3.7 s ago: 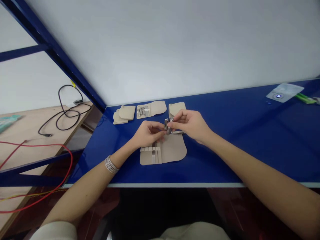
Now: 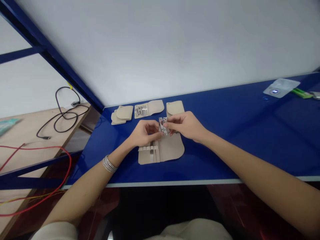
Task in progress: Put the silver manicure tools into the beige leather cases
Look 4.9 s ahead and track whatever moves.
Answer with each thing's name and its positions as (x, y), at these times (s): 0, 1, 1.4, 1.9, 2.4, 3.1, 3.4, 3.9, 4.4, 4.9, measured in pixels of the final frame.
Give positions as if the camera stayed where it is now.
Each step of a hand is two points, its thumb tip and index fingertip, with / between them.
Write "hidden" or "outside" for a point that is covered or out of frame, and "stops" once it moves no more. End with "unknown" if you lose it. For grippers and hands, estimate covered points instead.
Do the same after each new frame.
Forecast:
small silver nail clipper: (161, 125) (161, 124) (160, 122) (152, 122) (159, 122) (160, 122) (159, 121) (159, 122) (160, 122) (161, 123)
large silver nail clipper: (165, 125) (165, 123) (167, 121) (172, 117) (174, 116) (171, 120) (170, 121) (169, 122) (168, 120) (166, 123)
left hand: (165, 135)/(162, 133) (165, 134)/(162, 134) (165, 131)/(161, 132) (163, 126)/(161, 127) (165, 126)/(165, 128) (165, 128)/(163, 131) (164, 127)/(165, 125) (164, 127)/(165, 125) (165, 128)/(163, 125) (165, 129)/(164, 127)
right hand: (162, 127)/(163, 127) (163, 129)/(164, 127) (162, 130)/(164, 129) (170, 124)/(169, 122) (172, 123)/(170, 124) (167, 126)/(166, 125) (166, 127)/(164, 125) (167, 130)/(166, 124) (166, 126)/(166, 122) (163, 129)/(165, 125)

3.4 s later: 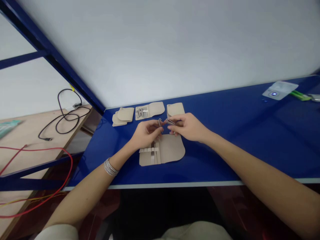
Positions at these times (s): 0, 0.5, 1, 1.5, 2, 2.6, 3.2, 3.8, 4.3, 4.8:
small silver nail clipper: (160, 123) (160, 124) (161, 124) (162, 125) (163, 126) stops
large silver nail clipper: (171, 123) (169, 124) (168, 122) (167, 125) (166, 126) stops
left hand: (165, 129)/(165, 127) (165, 129)/(166, 127) (166, 130)/(164, 127) (166, 131)/(165, 129) (167, 132)/(167, 132) (168, 135)/(169, 133) (169, 135)/(168, 135) stops
right hand: (167, 129)/(165, 127) (167, 132)/(167, 126) (166, 128)/(167, 124) (164, 131)/(166, 127) (163, 133)/(165, 125) (164, 135)/(165, 128) stops

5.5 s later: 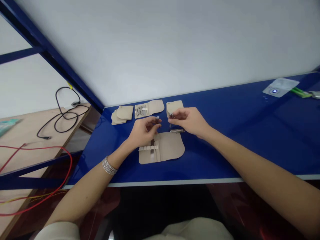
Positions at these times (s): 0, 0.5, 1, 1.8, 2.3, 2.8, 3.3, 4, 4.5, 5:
small silver nail clipper: (157, 120) (155, 119) (152, 120) (155, 124) (156, 126) (154, 127) (158, 124) (161, 125) (159, 123) (153, 123)
large silver nail clipper: (170, 119) (176, 115) (178, 111) (175, 118) (182, 123) (182, 125) (183, 125) (173, 123) stops
left hand: (160, 125)/(161, 123) (157, 121)/(155, 112) (157, 120)/(156, 117) (156, 120)/(154, 122) (155, 124)/(152, 123) (149, 126)/(153, 124) (155, 127)/(154, 126) (159, 127)/(158, 126) (155, 123)/(156, 122) (154, 121)/(154, 116)
right hand: (168, 122)/(170, 119) (175, 114)/(173, 103) (175, 111)/(175, 107) (170, 117)/(174, 117) (177, 119)/(180, 121) (177, 122)/(178, 121) (182, 121)/(188, 123) (175, 120)/(181, 124) (176, 124)/(177, 124) (173, 119)/(175, 118)

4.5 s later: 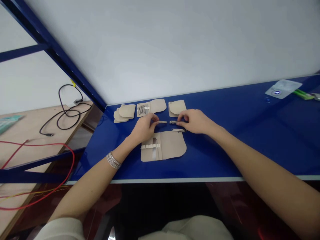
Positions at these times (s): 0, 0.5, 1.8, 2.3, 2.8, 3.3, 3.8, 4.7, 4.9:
large silver nail clipper: (174, 122) (175, 121) (175, 126) (176, 125) (174, 125) (172, 124) (170, 124) stops
left hand: (157, 122)/(158, 121) (156, 119)/(157, 115) (157, 129)/(160, 124) (156, 128)/(159, 126) (157, 126)/(160, 124) (159, 126)/(162, 120) (161, 125)/(164, 118) (163, 123)/(166, 118) (162, 121)/(161, 114)
right hand: (178, 123)/(179, 123) (175, 118)/(177, 117) (179, 127)/(176, 122) (180, 125)/(176, 125) (179, 126)/(174, 124) (177, 123)/(172, 120) (173, 123)/(168, 118) (165, 124)/(164, 118) (169, 120)/(169, 112)

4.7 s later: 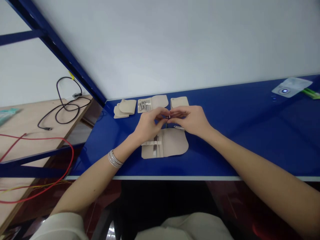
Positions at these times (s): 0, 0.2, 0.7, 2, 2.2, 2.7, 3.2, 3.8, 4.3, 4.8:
small silver nail clipper: (166, 120) (165, 119) (160, 117) (155, 119) (154, 118) (156, 119) (158, 120) (160, 122) (166, 122) (162, 117)
large silver nail clipper: (170, 119) (171, 118) (177, 117) (176, 119) (176, 118) (178, 116) (181, 118) (179, 121) (172, 121) (177, 115)
left hand: (166, 119)/(169, 115) (164, 117)/(164, 110) (158, 118)/(156, 112) (155, 123)/(157, 119) (155, 124)/(159, 116) (158, 121)/(158, 119) (158, 122)/(158, 118) (160, 123)/(160, 120) (166, 123)/(167, 120) (163, 118)/(161, 115)
right hand: (168, 120)/(167, 114) (172, 116)/(171, 108) (180, 116)/(178, 110) (184, 118)/(177, 117) (182, 120)/(177, 120) (179, 122)/(177, 118) (182, 125)/(180, 120) (183, 124)/(178, 120) (174, 123)/(170, 119) (177, 117)/(174, 111)

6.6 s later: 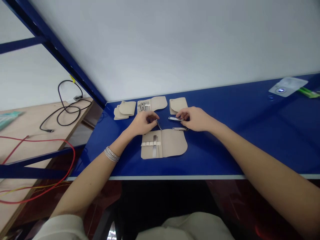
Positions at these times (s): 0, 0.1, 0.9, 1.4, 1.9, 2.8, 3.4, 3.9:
small silver nail clipper: (158, 124) (161, 124) (160, 120) (160, 119) (161, 122) (163, 119) (157, 114) (156, 114)
large silver nail clipper: (175, 119) (175, 119) (175, 118) (176, 117) (174, 119) (170, 118) (177, 111) (178, 111)
left hand: (155, 122)/(158, 120) (156, 124)/(158, 122) (157, 120)/(160, 115) (158, 120)/(162, 113) (159, 121)/(163, 117) (164, 120)/(163, 114) (157, 119)/(156, 111) (156, 119)/(156, 110)
right hand: (183, 123)/(176, 119) (183, 123)/(176, 119) (180, 116)/(173, 110) (179, 116)/(173, 108) (178, 119)/(169, 110) (171, 122)/(170, 117) (177, 116)/(178, 110) (179, 116)/(179, 110)

